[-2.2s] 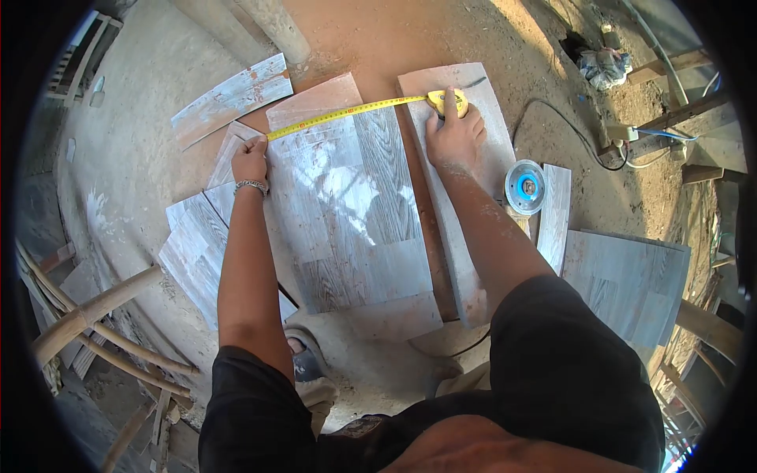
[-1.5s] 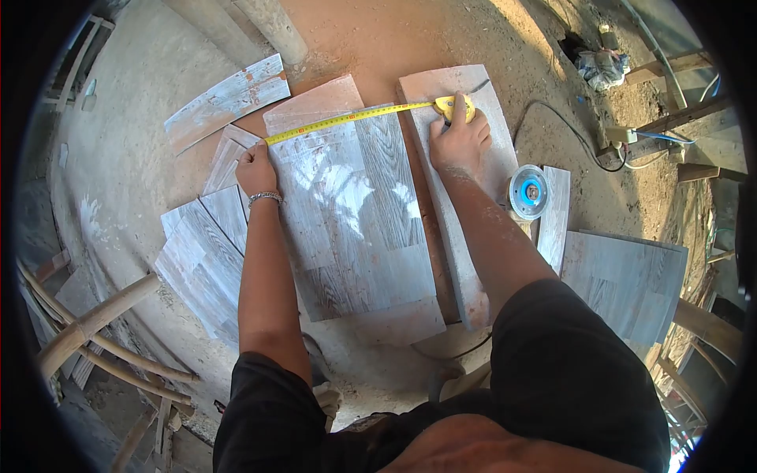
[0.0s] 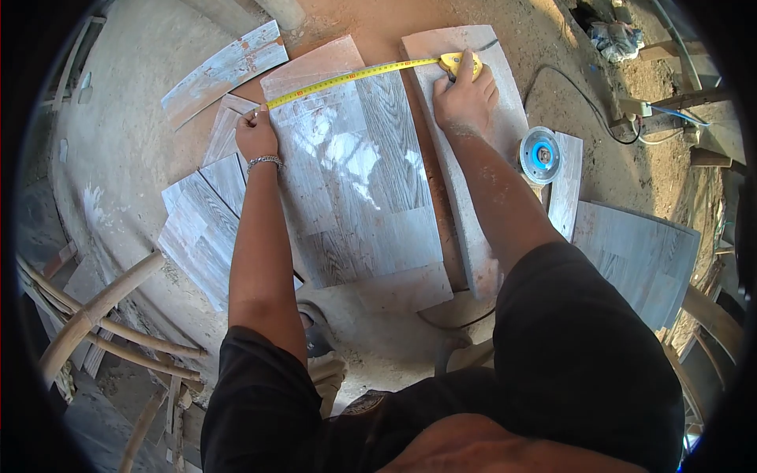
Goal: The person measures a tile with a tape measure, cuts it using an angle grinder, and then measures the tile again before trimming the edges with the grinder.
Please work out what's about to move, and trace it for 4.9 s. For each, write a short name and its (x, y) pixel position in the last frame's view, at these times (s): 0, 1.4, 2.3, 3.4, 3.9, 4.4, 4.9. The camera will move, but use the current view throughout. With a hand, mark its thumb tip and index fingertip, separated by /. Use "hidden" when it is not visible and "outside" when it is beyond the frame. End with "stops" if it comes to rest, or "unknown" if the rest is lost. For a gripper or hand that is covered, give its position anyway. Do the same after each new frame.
yellow tape measure: (459, 64) (458, 68) (286, 99) (456, 63) (453, 65) (462, 60) (468, 62)
left hand: (263, 105)/(260, 114) (264, 104)/(262, 114) (264, 103)/(264, 112) (262, 123)/(270, 129) (256, 127)/(259, 126) (258, 128)/(262, 131) (263, 125)/(260, 123)

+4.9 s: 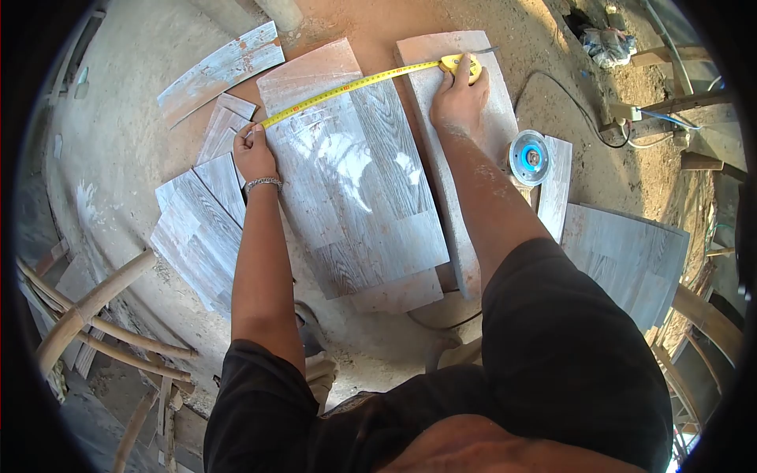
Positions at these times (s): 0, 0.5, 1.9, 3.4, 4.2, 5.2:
yellow tape measure: (460, 66) (453, 71) (429, 298) (465, 272) (497, 261) (494, 264)
yellow angle grinder with blue disc: (525, 177) (525, 177) (542, 212) (554, 252) stops
thin dark marking pen: (485, 51) (476, 47) (464, 262) (489, 218) (524, 216) (524, 218)
left hand: (258, 125)/(255, 123) (254, 125)/(248, 123) (322, 302)/(319, 301) (323, 284)/(315, 278) (325, 288)/(319, 295) (323, 286)/(318, 293)
right hand: (448, 73)/(466, 55) (441, 72)/(463, 54) (530, 236)/(548, 229) (466, 278)/(467, 255) (487, 249)/(495, 239) (487, 249)/(493, 241)

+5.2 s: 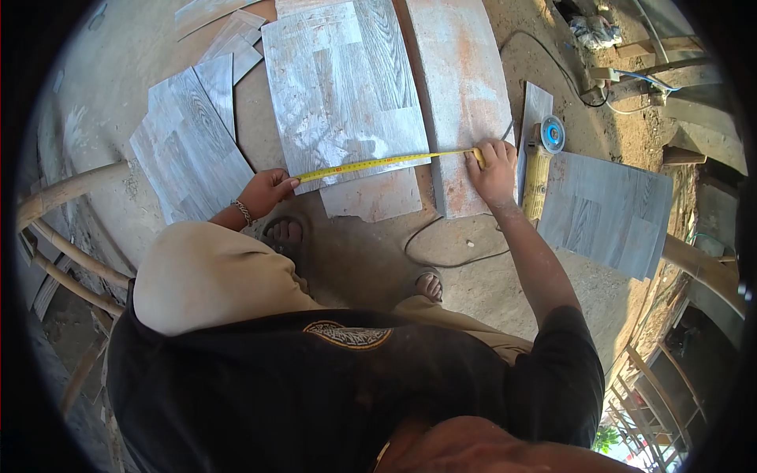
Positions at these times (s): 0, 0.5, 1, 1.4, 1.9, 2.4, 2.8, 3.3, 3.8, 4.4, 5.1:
yellow tape measure: (479, 156) (478, 158) (481, 157) (488, 156) (487, 156) (486, 155) (469, 149) (498, 155) (494, 157) (494, 157) (483, 151)
left hand: (294, 181)/(287, 192) (296, 186)/(289, 189) (297, 185)/(289, 189) (298, 185)/(286, 193) (297, 185)/(286, 190) (244, 180)/(224, 170) (188, 178)/(153, 192) stops
right hand: (470, 156)/(477, 147) (469, 157)/(479, 146) (469, 168)/(484, 142) (474, 167)/(491, 138) (469, 171)/(494, 138) (469, 170)/(486, 142) (459, 162)/(467, 138) (460, 167)/(466, 149) (438, 194)/(436, 176) (439, 190)/(437, 178) (474, 159)/(486, 134)

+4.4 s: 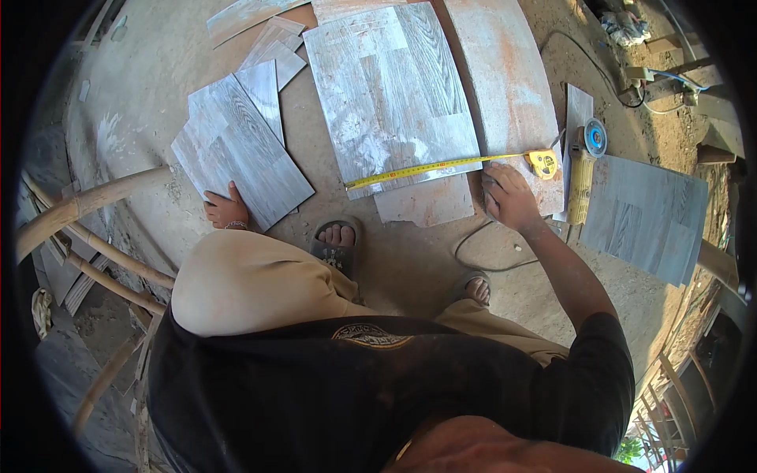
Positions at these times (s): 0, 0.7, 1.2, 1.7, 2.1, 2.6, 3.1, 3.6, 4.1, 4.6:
yellow tape measure: (543, 163) (532, 157) (464, 186) (277, 217) (305, 177) (316, 169) (321, 165) (295, 145) (267, 63) (285, 46)
right hand: (490, 195)/(488, 184) (522, 165)/(533, 140) (452, 202)/(469, 159) (265, 237)/(277, 202) (299, 183)/(301, 176) (308, 170)/(310, 164) (311, 168)/(312, 164) (280, 152)/(281, 145) (246, 72)/(250, 61) (264, 50)/(268, 43)

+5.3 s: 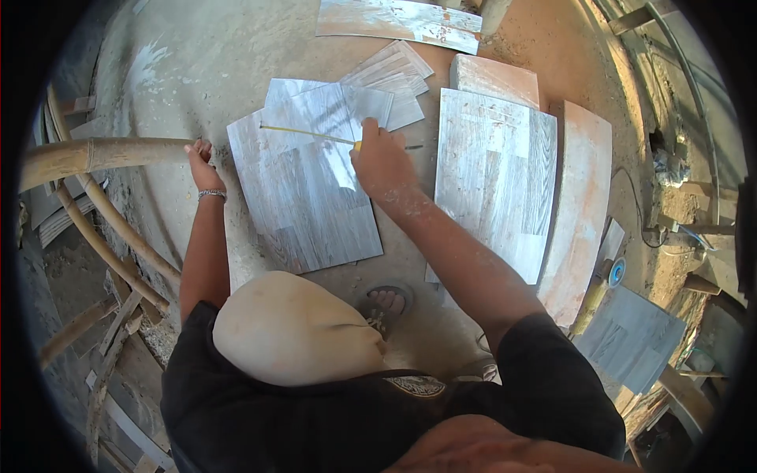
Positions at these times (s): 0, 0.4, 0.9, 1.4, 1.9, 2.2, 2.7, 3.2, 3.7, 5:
yellow tape measure: (358, 148) (365, 265) stops
large grey wood-grain tile: (494, 180) (494, 180) (519, 216) (599, 247) (596, 245) (593, 243) (590, 239) (582, 229) (506, 205) (509, 209)
yellow angle grinder with blue disc: (598, 292) (598, 292) (598, 292) (598, 292) (598, 292) (598, 292) (598, 292) (598, 292) (598, 292) (617, 285)
left hand: (186, 147)/(201, 140) (371, 191)/(372, 181) (435, 255)/(432, 266) (450, 187)/(461, 206) (457, 186)/(459, 206) (469, 203)/(467, 221) (466, 209)/(467, 228) (462, 209)/(465, 224) (425, 248)/(423, 259) (493, 263)/(495, 242)
right hand: (353, 156)/(368, 132) (408, 307)/(414, 290) (544, 282)/(550, 288) (604, 324)/(610, 293) (598, 345)/(624, 287) (594, 349)/(624, 284) (594, 354)/(626, 289) (591, 354)/(625, 290) (536, 313)/(555, 297) (612, 295)/(605, 287)

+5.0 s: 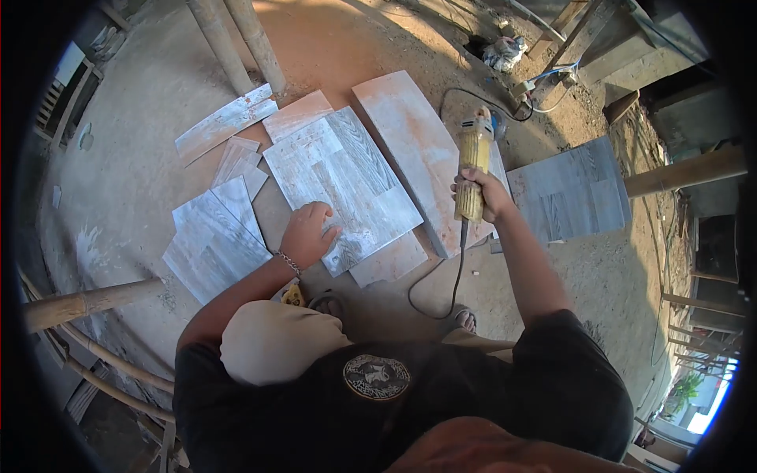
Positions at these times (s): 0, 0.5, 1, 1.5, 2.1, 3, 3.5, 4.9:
yellow angle grinder with blue disc: (474, 163) (379, 157) (361, 123) (353, 116) (354, 119) (352, 121) (351, 120) (357, 132)
left hand: (335, 224)/(323, 210) (373, 233)/(355, 215) (338, 141)/(340, 147) (349, 116)/(354, 119) (348, 123)/(350, 125) (345, 125)/(347, 127) (344, 125)/(347, 127) (351, 135)/(353, 139)
right hand: (464, 171)/(460, 172) (369, 160)/(362, 168) (353, 142)/(371, 133) (347, 136)/(364, 132) (347, 142)/(362, 140) (344, 145)/(359, 143) (345, 145)/(359, 145) (351, 157)/(363, 156)

